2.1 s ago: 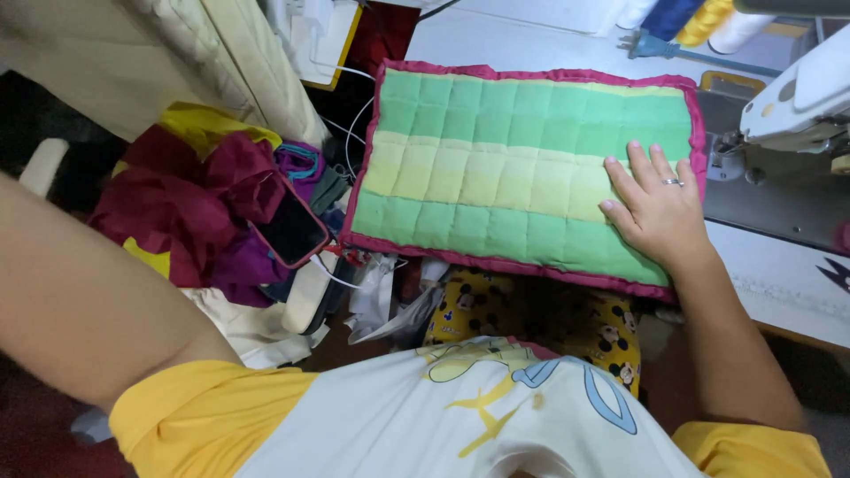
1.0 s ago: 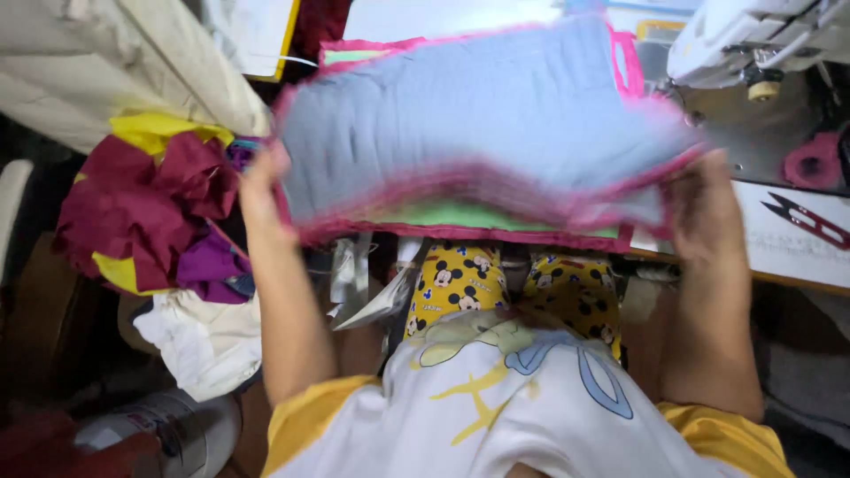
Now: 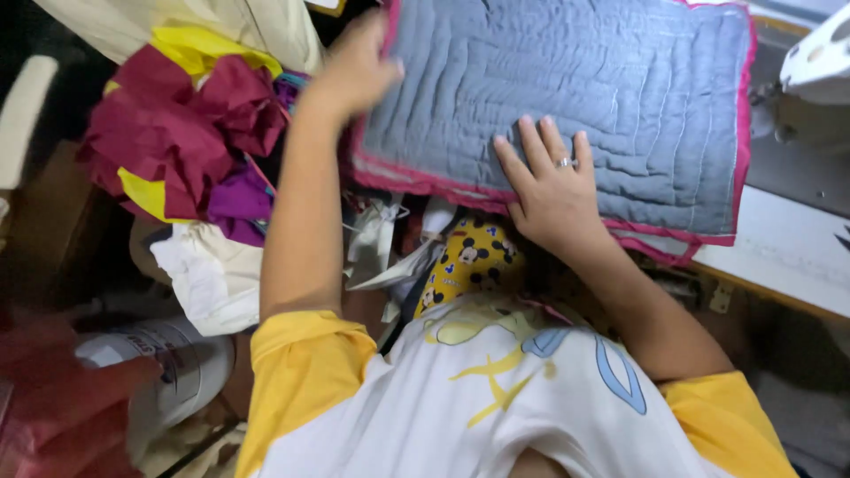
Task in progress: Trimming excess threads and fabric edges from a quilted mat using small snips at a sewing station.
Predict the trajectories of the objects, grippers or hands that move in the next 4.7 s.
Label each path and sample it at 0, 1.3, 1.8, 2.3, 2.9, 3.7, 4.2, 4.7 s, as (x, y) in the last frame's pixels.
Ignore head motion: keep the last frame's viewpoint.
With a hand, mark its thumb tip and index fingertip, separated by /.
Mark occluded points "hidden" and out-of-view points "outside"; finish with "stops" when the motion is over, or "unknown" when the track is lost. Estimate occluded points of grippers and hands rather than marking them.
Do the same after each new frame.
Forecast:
gray quilted mats with pink trim: (558, 113) (525, 114) (499, 154) (492, 172) (485, 196) (497, 165) (491, 169) (506, 158)
left hand: (398, 53)/(397, 18) (399, 131)/(360, 58) (430, 238)/(423, 225) (404, 248)/(441, 207) (453, 245)/(451, 220) (422, 239)/(354, 228) (411, 200)/(372, 180) (440, 235)/(432, 211)
right hand: (514, 193)/(501, 138) (698, 135)/(717, 76) (624, 96)/(638, 81) (519, 202)/(543, 171) unknown

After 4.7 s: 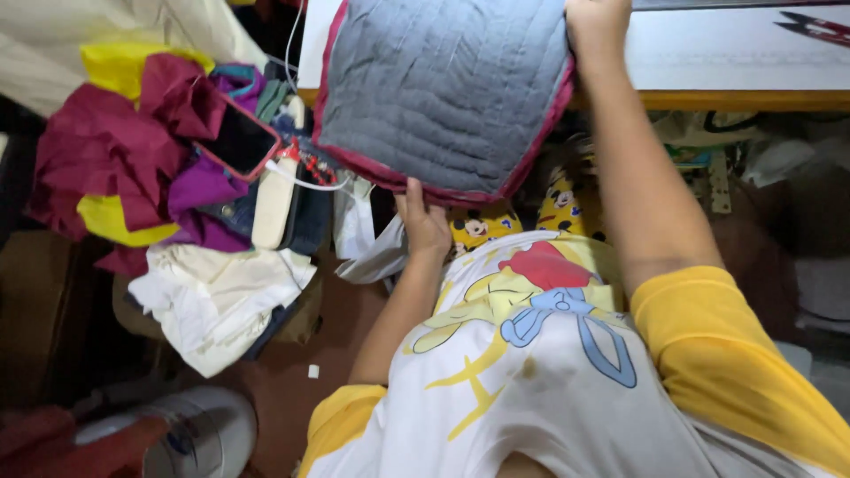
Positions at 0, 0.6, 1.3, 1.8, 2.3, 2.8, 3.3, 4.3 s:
gray quilted mats with pink trim: (445, 80) (451, 73) (462, 43) (453, 85) (418, 95) (459, 39) (489, 24) outside
green and yellow striped quilted mat: hidden (463, 199) (419, 155) hidden hidden hidden hidden hidden
left hand: (408, 177)/(394, 164) (397, 175)/(393, 156) (397, 170)/(419, 152) (406, 161)/(370, 140) (331, 167)/(307, 134) (313, 48)/outside (451, 107)/(419, 37) outside
right hand: (549, 17)/outside (458, 175)/(432, 124) (451, 185)/(438, 170) (621, 19)/outside unknown

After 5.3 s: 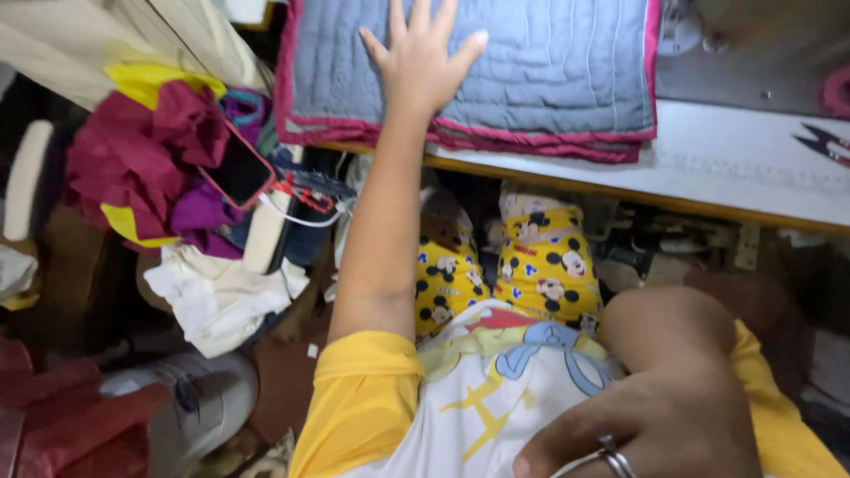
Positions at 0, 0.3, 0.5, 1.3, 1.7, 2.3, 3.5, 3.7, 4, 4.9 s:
gray quilted mats with pink trim: (471, 53) (471, 53) (471, 53) (462, 24) (466, 36) (455, 40) (469, 66) (451, 70) stops
left hand: (481, 36)/outside (477, 63)/(463, 18) (467, 139)/(467, 66) (313, 53)/(297, 41) (317, 46)/(287, 50) (297, 42)/(275, 54) outside outside outside outside
right hand: outside outside/(567, 473) (519, 202)/(519, 158) (596, 83)/(628, 27) (591, 86)/(609, 40) (594, 85)/(593, 55) (619, 21)/outside (605, 30)/outside outside outside

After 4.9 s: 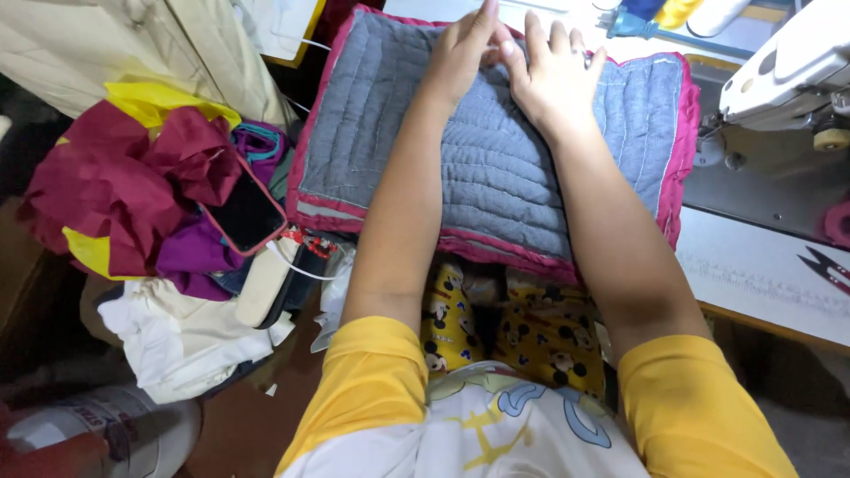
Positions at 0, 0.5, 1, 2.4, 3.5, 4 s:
gray quilted mats with pink trim: (494, 143) (494, 143) (494, 143) (519, 173) outside outside
left hand: (491, 5)/(504, 47) (524, 52)/(492, 64) (510, 46)/(497, 54) (317, 190)/(367, 178) outside outside
right hand: (502, 46)/(530, 15) (508, 57)/(515, 20) (496, 67)/(505, 53) (662, 226)/(686, 168) (329, 15)/outside (319, 30)/(296, 2)

